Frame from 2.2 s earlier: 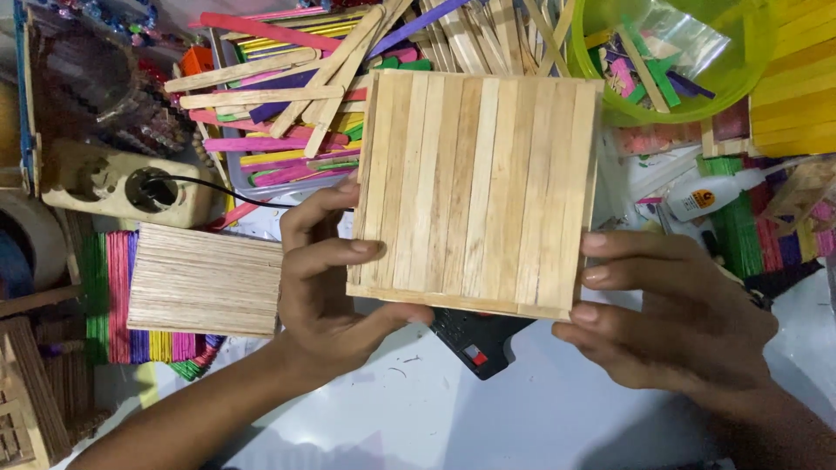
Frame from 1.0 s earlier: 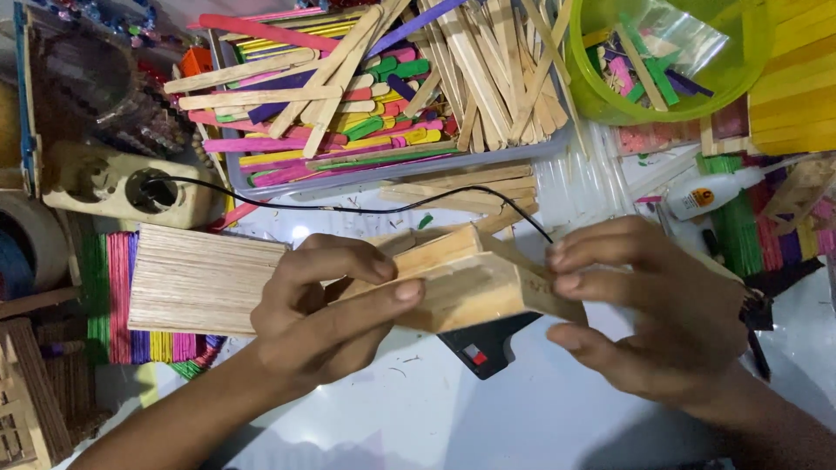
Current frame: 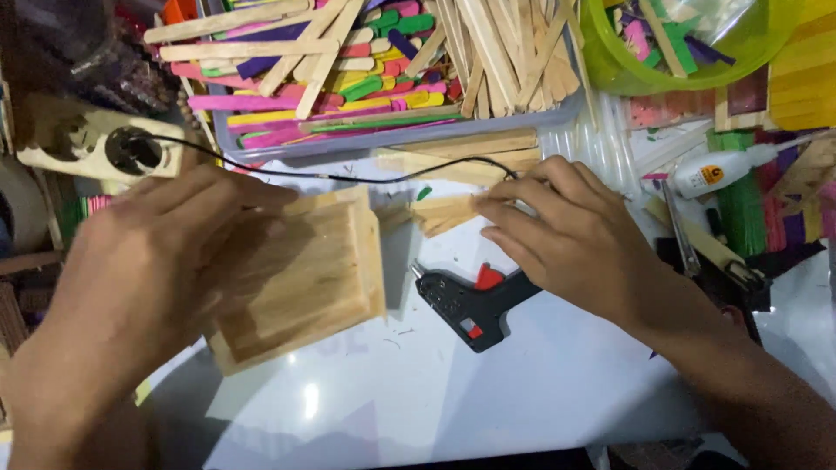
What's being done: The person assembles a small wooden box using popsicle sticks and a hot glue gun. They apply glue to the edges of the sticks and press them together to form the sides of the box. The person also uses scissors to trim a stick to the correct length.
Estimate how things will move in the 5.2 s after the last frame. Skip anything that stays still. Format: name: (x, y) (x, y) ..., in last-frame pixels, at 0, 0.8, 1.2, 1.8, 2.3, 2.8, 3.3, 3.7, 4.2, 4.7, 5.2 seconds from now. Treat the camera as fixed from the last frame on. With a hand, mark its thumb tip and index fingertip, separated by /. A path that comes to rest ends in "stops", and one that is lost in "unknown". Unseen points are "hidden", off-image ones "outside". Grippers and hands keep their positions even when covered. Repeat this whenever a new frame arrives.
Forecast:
wooden popsicle-stick box: (294, 277) (287, 274) (254, 262) stops
plain wooden popsicle stick: (457, 206) (541, 204) (504, 297) (467, 314) (467, 325) (471, 286) (461, 286) (466, 292) (456, 265) (452, 250) (456, 247)
black-handled scissors: (688, 255) (688, 255) (688, 255) (688, 255) (688, 255) (688, 255) (688, 255) (688, 255) (688, 255) (688, 279) (645, 291)
left hand: (264, 232)/(272, 209) (345, 268)/(335, 210) (497, 334)/(479, 321) (486, 304)/(494, 265) (493, 310)/(494, 278) (484, 289)/(493, 256) (478, 281)/(483, 247) (483, 300)/(495, 269) (458, 268)/(472, 274) (450, 256)/(427, 286) (461, 249)/(442, 266)
right hand: (484, 224)/(479, 200) (606, 234)/(602, 191) (524, 297)/(518, 268) (512, 272)/(514, 254) (511, 279)/(520, 265) (544, 246)/(545, 244) (498, 257)/(500, 249) (540, 260)/(553, 268) (710, 291)/(728, 249) (692, 342)/(712, 287) (627, 363)/(638, 262)

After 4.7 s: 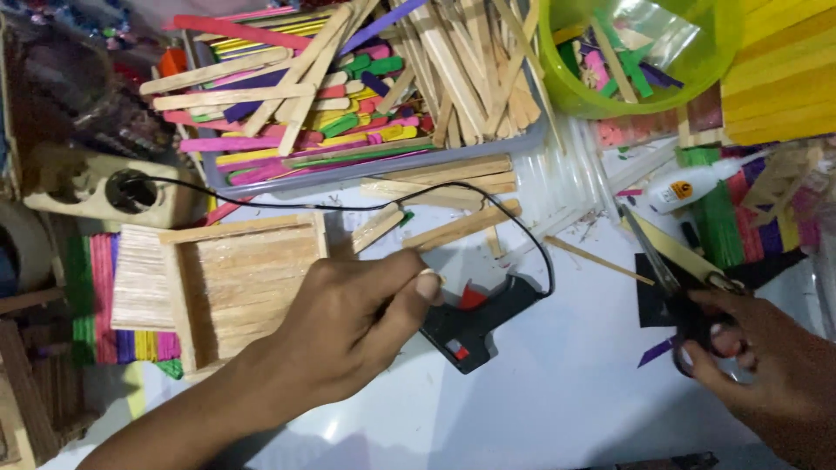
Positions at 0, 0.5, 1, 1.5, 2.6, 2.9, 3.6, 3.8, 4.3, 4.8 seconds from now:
plain wooden popsicle stick: (428, 275) (431, 272) (415, 251) (399, 243) (409, 246) (416, 244) (420, 240) stops
black-handled scissors: (673, 294) (618, 311) (469, 313) (424, 288) (397, 289) (399, 286) (413, 278) (416, 279) (422, 277) (424, 279)
left hand: (425, 281)/(407, 310) (435, 275)/(420, 291) (424, 262)/(420, 261) (386, 253)/(408, 261) (405, 259)/(422, 277) (411, 255)/(424, 268) (416, 250)/(431, 268) (420, 250)/(431, 270) stops
right hand: (690, 356)/(706, 300) (622, 380)/(624, 278) (512, 357)/(501, 236) (497, 365)/(484, 240) (493, 370)/(469, 229) (492, 370)/(471, 226) (480, 358)/(468, 231) (478, 356)/(467, 230) stops

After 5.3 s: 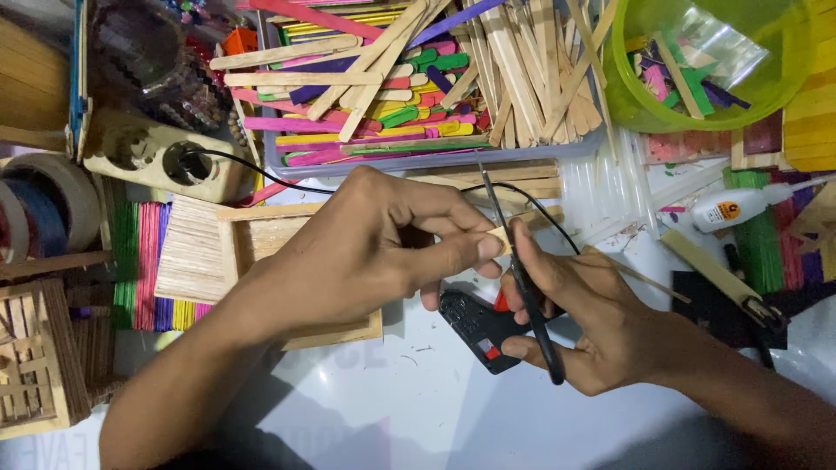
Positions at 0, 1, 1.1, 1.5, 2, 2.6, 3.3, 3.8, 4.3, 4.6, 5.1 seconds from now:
plain wooden popsicle stick: (495, 240) (387, 205) (417, 218) (486, 247) (508, 252) (468, 231) (480, 227) (478, 226) (479, 231) stops
black-handled scissors: (520, 274) (729, 128) (665, 164) (589, 250) (644, 232) hidden hidden hidden hidden hidden (559, 301)
left hand: (497, 251)/(500, 265) (401, 156)/(363, 117) (434, 185)/(396, 130) (482, 224)/(463, 196) (494, 271)/(501, 256) (474, 242)/(504, 218) (485, 240)/(509, 214) (491, 235)/(515, 212) (491, 238)/(518, 220) (494, 244)/(512, 237) (495, 239)/(517, 230)
right hand: (503, 345)/(518, 227) (653, 190)/(704, 92) (600, 246)/(638, 172) (527, 308)/(551, 233) (533, 304)/(576, 205) (512, 367)/(541, 224) (514, 362)/(543, 214) (515, 364)/(542, 210) (518, 368)/(543, 213) (511, 359)/(543, 218) (508, 348)/(541, 218)

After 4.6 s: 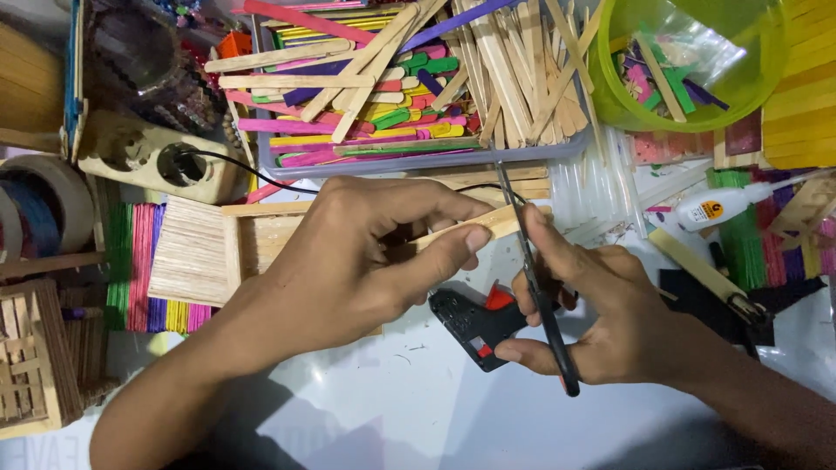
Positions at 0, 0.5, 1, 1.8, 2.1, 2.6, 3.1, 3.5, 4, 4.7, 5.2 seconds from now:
wooden popsicle-stick box: (264, 242) (264, 242) (264, 242) (264, 242) (264, 242) (264, 242) (264, 242) (264, 242) (264, 242) (290, 256) (428, 349)
plain wooden popsicle stick: (466, 228) (465, 227) (468, 225) (466, 241) (467, 239) (472, 236) (443, 231) (454, 283) (538, 275) (597, 269) (701, 356)
black-handled scissors: (532, 274) (531, 270) (532, 263) (537, 271) (538, 271) (614, 227) (737, 166) (724, 272) (662, 239) stops
left hand: (483, 237)/(500, 232) (483, 233)/(506, 225) (485, 231)/(505, 222) (490, 245)/(511, 238) (493, 242)/(516, 237) (492, 243)/(518, 224) (467, 244)/(501, 199) (469, 302)/(466, 263) (480, 392)/(458, 385) (364, 294)/(393, 294) (401, 332)/(432, 320)
right hand: (503, 355)/(531, 215) (500, 344)/(530, 215) (503, 322)/(527, 207) (502, 326)/(529, 208) (505, 316)/(533, 206) (557, 246)/(605, 209) (664, 204)/(728, 106) (707, 334)/(745, 257) (616, 365)/(618, 294) (581, 302)/(618, 311) (628, 342)/(622, 307)

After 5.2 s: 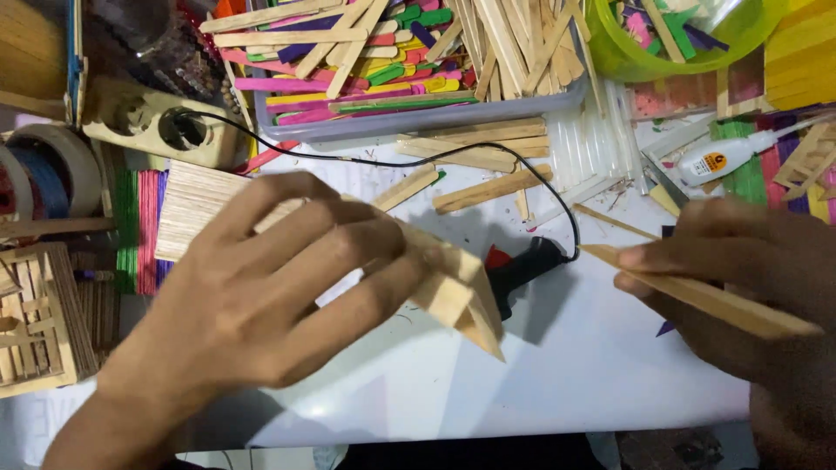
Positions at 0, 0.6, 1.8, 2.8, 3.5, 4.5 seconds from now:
wooden popsicle-stick box: (418, 272) (538, 302) (550, 228) (521, 218) (454, 169) (525, 218)
plain wooden popsicle stick: (699, 294) (610, 299) (594, 170) (549, 165) (463, 44) (541, 161)
left hand: (392, 256)/(424, 250) (446, 286)/(508, 227) (525, 152)/(520, 143) (482, 149)/(479, 146) (349, 39)/(347, 40) (489, 150)/(481, 144)
right hand: (626, 287)/(619, 249) (627, 358)/(600, 287) (598, 181)/(590, 166) (529, 169)/(547, 158) (547, 271)/(475, 247) (553, 173)/(540, 165)

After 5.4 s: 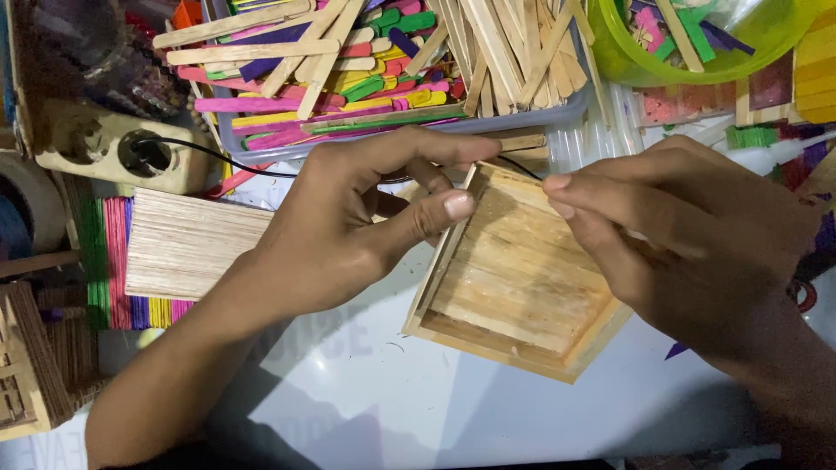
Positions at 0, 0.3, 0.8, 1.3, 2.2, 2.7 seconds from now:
left hand: (469, 201)/(489, 151) (467, 196)/(488, 150) (470, 193)/(489, 151) (471, 193)/(486, 153) (477, 210)/(486, 142) (463, 202)/(469, 141)
right hand: (556, 191)/(554, 186) (560, 189)/(555, 187) (573, 185)/(553, 187) (565, 191)/(553, 187) (551, 205)/(554, 179) (648, 192)/(612, 134)

